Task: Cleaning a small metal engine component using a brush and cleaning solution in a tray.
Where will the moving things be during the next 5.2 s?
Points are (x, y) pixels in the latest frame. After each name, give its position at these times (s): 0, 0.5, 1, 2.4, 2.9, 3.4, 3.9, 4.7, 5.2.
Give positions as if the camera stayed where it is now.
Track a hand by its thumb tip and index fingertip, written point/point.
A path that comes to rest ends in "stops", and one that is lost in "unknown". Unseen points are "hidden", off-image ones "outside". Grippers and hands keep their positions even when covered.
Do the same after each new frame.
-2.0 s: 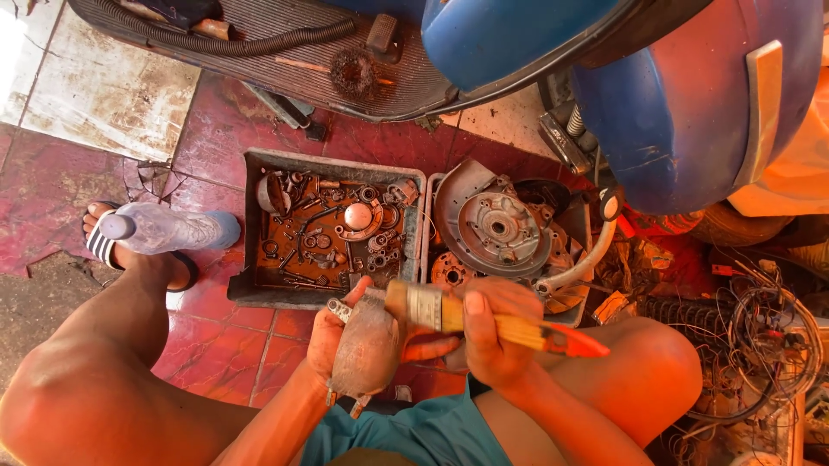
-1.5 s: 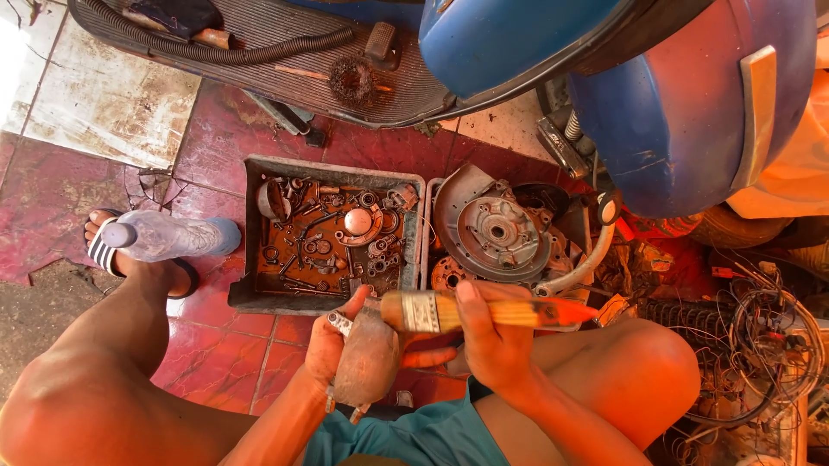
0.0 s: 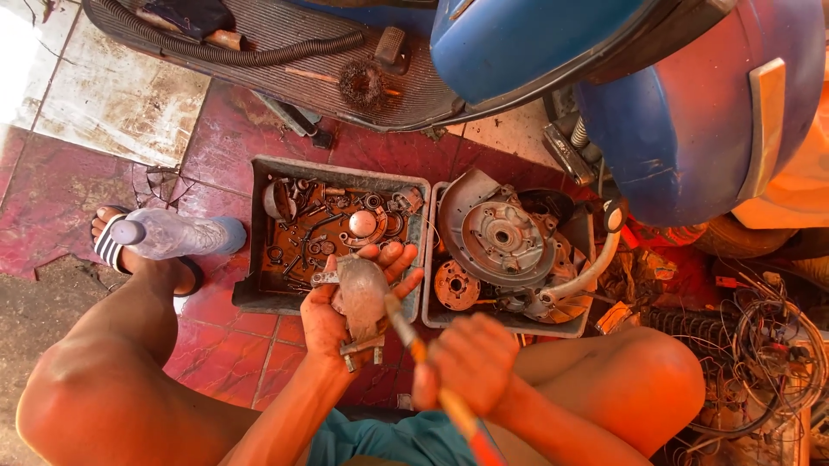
small grey metal engine cover: (361, 300) (360, 300) (363, 296) (357, 300) (357, 305) (357, 295) (350, 289) stops
paintbrush with yellow and red handle: (440, 382) (462, 313) (474, 313) (477, 340) (469, 351) (469, 347) (444, 352) (416, 382) (454, 355)
left hand: (333, 259)/(369, 250) (335, 261)/(358, 258) (331, 256)/(359, 258) (341, 283)/(356, 256) (348, 283)/(378, 260) (339, 281)/(369, 250) (325, 282)/(351, 254) (320, 283)/(345, 252) (319, 279)/(341, 253)
right hand: (422, 358)/(432, 361) (450, 295)/(445, 327) (456, 292)/(444, 323) (447, 316)/(447, 329) (441, 323)/(441, 335) (437, 325)/(445, 351) (412, 326)/(425, 352) (391, 347)/(404, 364) (423, 324)/(442, 358)

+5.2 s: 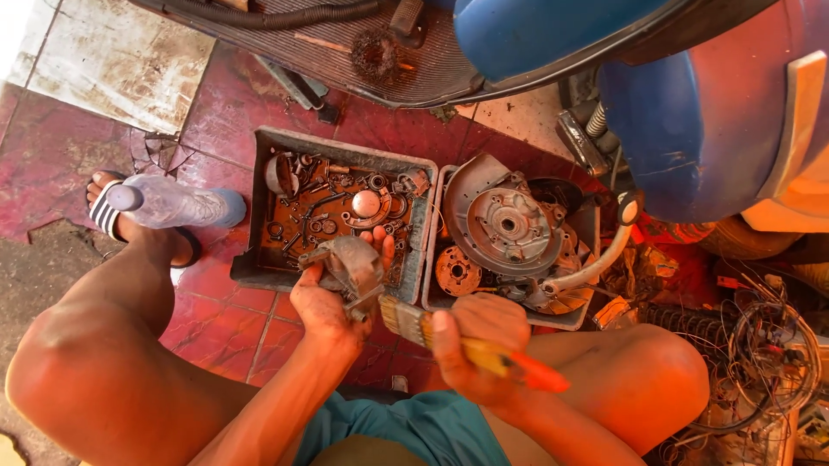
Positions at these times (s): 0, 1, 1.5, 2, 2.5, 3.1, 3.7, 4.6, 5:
small grey metal engine cover: (352, 271) (371, 294) (398, 296) (403, 240) (324, 236) (320, 246) (356, 254) (425, 265) (439, 275)
paintbrush with yellow and red handle: (469, 347) (475, 298) (446, 281) (447, 258) (434, 262) (380, 263) (440, 239) (502, 270) (505, 263)
left hand: (326, 259)/(350, 234) (329, 244)/(390, 230) (347, 235)/(419, 220) (379, 213)/(395, 210) (283, 190)/(311, 197) (275, 202)/(308, 211) (325, 211)/(346, 218) (407, 231)/(388, 235) (426, 226)/(407, 228)
right hand: (439, 314)/(456, 349) (450, 289)/(433, 254) (406, 313)/(402, 305) (393, 272)/(417, 279) (428, 248)/(413, 240) (387, 262)/(375, 241) (436, 229)/(429, 225) (477, 260)/(471, 248) (481, 252)/(470, 238)

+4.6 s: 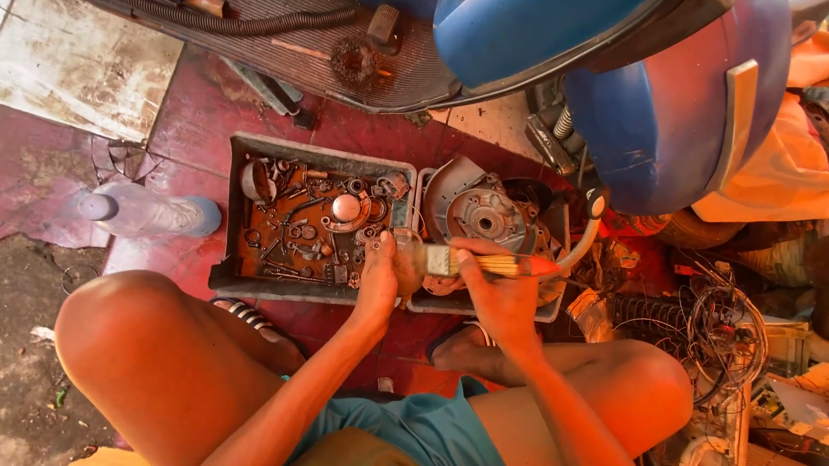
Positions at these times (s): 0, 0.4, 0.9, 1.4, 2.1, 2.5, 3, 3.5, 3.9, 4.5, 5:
small grey metal engine cover: (407, 264) (421, 273) (411, 276) (399, 259) (379, 253) (379, 257) (377, 255) (381, 254) (398, 268) (409, 280) (415, 284)
paintbrush with yellow and red handle: (482, 263) (484, 256) (470, 267) (445, 299) (451, 306) (454, 300) (452, 297) (463, 283) (483, 269) (488, 265) (480, 257)
left hand: (388, 231)/(368, 238) (406, 225)/(387, 229) (394, 232)/(377, 240) (376, 213)/(378, 231) (347, 218)/(355, 228) (345, 227)/(361, 236) (345, 236)/(368, 241) (347, 228)/(372, 235) (378, 225)/(397, 239) (409, 236)/(399, 242) (406, 241)/(419, 251)
right hand: (458, 254)/(452, 243) (461, 246)/(450, 233) (455, 257)/(439, 249) (416, 285)/(405, 276) (429, 289)/(418, 274) (432, 282)/(424, 268) (435, 281)/(425, 264) (448, 267)/(437, 261) (468, 246)/(450, 250) (478, 240)/(461, 234) (465, 238)/(450, 236)

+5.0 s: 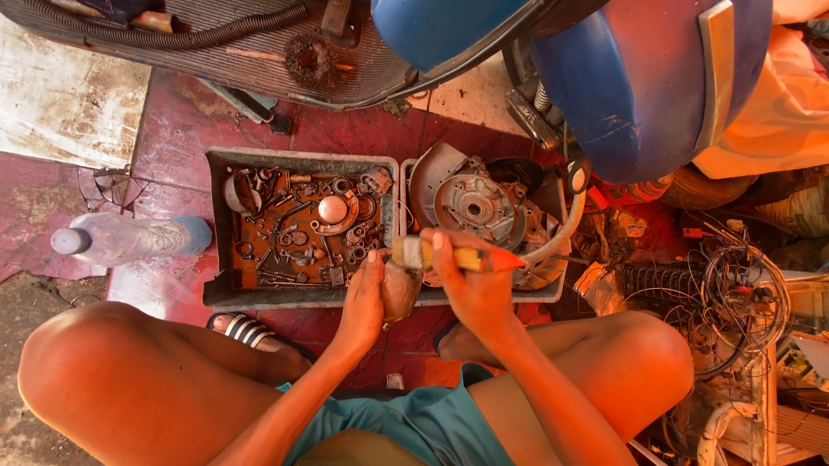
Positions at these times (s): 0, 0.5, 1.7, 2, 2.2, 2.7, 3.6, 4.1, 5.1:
small grey metal engine cover: (399, 287) (401, 291) (393, 286) (402, 295) (407, 298) (408, 306) (378, 285) (362, 272) (353, 266)
paintbrush with yellow and red handle: (456, 256) (455, 267) (475, 274) (486, 250) (498, 245) (501, 246) (466, 282) (452, 320) (428, 329)
left hand: (383, 245)/(403, 252) (378, 251)/(410, 259) (378, 250)/(380, 236) (378, 261)/(413, 246) (381, 271)/(414, 252) (375, 282)/(415, 264) (348, 252)/(386, 254) (347, 242)/(380, 231) (325, 235)/(365, 231)
right hand: (438, 238)/(424, 237) (430, 248)/(423, 242) (451, 251)/(439, 242) (477, 228)/(451, 238) (494, 220)/(463, 229) (494, 220)/(465, 228) (452, 260)/(430, 252) (427, 295)/(415, 283) (402, 300)/(396, 281)

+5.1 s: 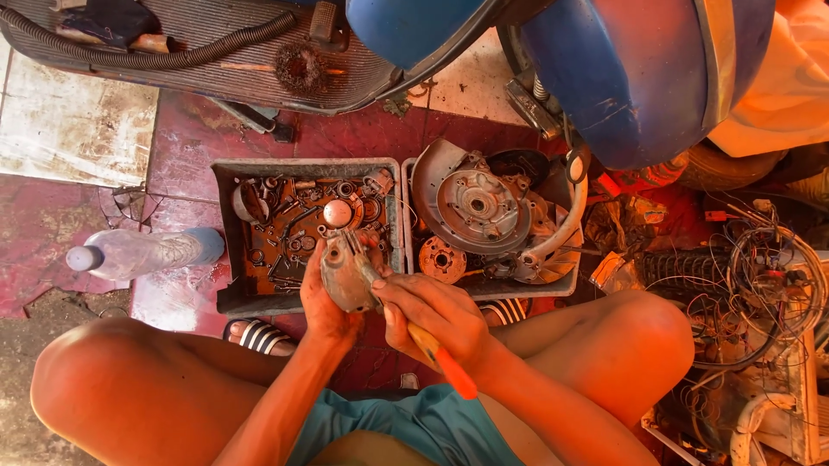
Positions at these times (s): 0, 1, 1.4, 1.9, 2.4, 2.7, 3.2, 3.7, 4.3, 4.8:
small grey metal engine cover: (347, 272) (337, 275) (342, 287) (349, 300) (352, 300) (332, 289) (319, 274) (323, 263) (334, 256) (327, 242)
paintbrush with yellow and red handle: (417, 331) (417, 314) (449, 286) (452, 270) (436, 263) (424, 269) (421, 273) (414, 319) (421, 300) (426, 293)
left hand: (318, 243)/(356, 236) (333, 245)/(364, 254) (322, 242)/(361, 248) (330, 247)/(388, 235) (319, 245)/(377, 225) (310, 243)/(365, 218) (269, 253)/(336, 198) (296, 239)/(332, 220) (300, 237)/(336, 223) (277, 231)/(338, 216)
right hand: (390, 304)/(381, 286) (391, 296)/(372, 282) (425, 265)/(407, 255) (431, 246)/(410, 244) (420, 253)/(398, 242) (394, 253)/(376, 255) (390, 263)/(376, 263) (383, 307)/(374, 296) (392, 282)/(379, 276) (401, 276)/(391, 266)

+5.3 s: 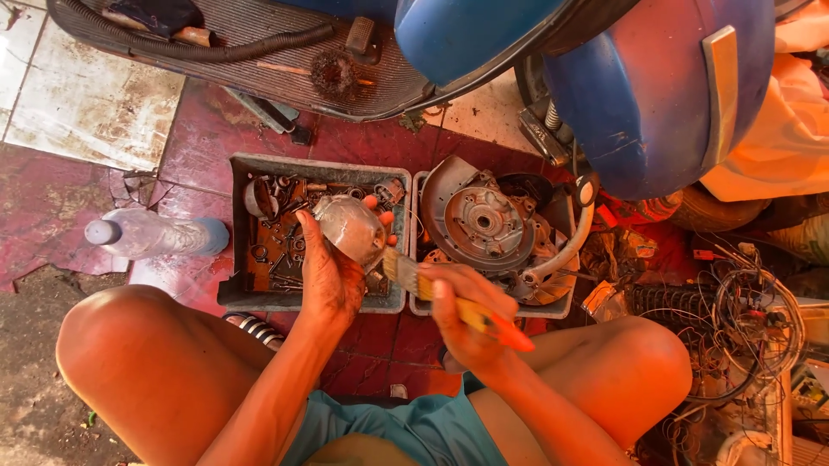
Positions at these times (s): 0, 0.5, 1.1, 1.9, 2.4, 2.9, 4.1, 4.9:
small grey metal engine cover: (351, 230) (357, 234) (366, 240) (379, 255) (399, 289) (398, 294) (396, 279) (407, 307)
paintbrush with yellow and red handle: (456, 300) (437, 311) (438, 295) (460, 284) (464, 279) (459, 291) (443, 347) (483, 304)
left hand: (297, 218)/(345, 200) (313, 216)/(355, 213) (323, 215)/(363, 218) (346, 210)/(379, 226) (379, 241)/(362, 244) (361, 247)/(363, 252) (365, 241)/(395, 251) (386, 258)/(424, 273)
right hand: (440, 283)/(425, 271) (411, 294)/(403, 280) (419, 278)/(409, 276) (436, 266)/(428, 255) (435, 263)/(424, 262) (431, 277)/(421, 278) (409, 338)/(403, 319) (453, 299)/(444, 286)

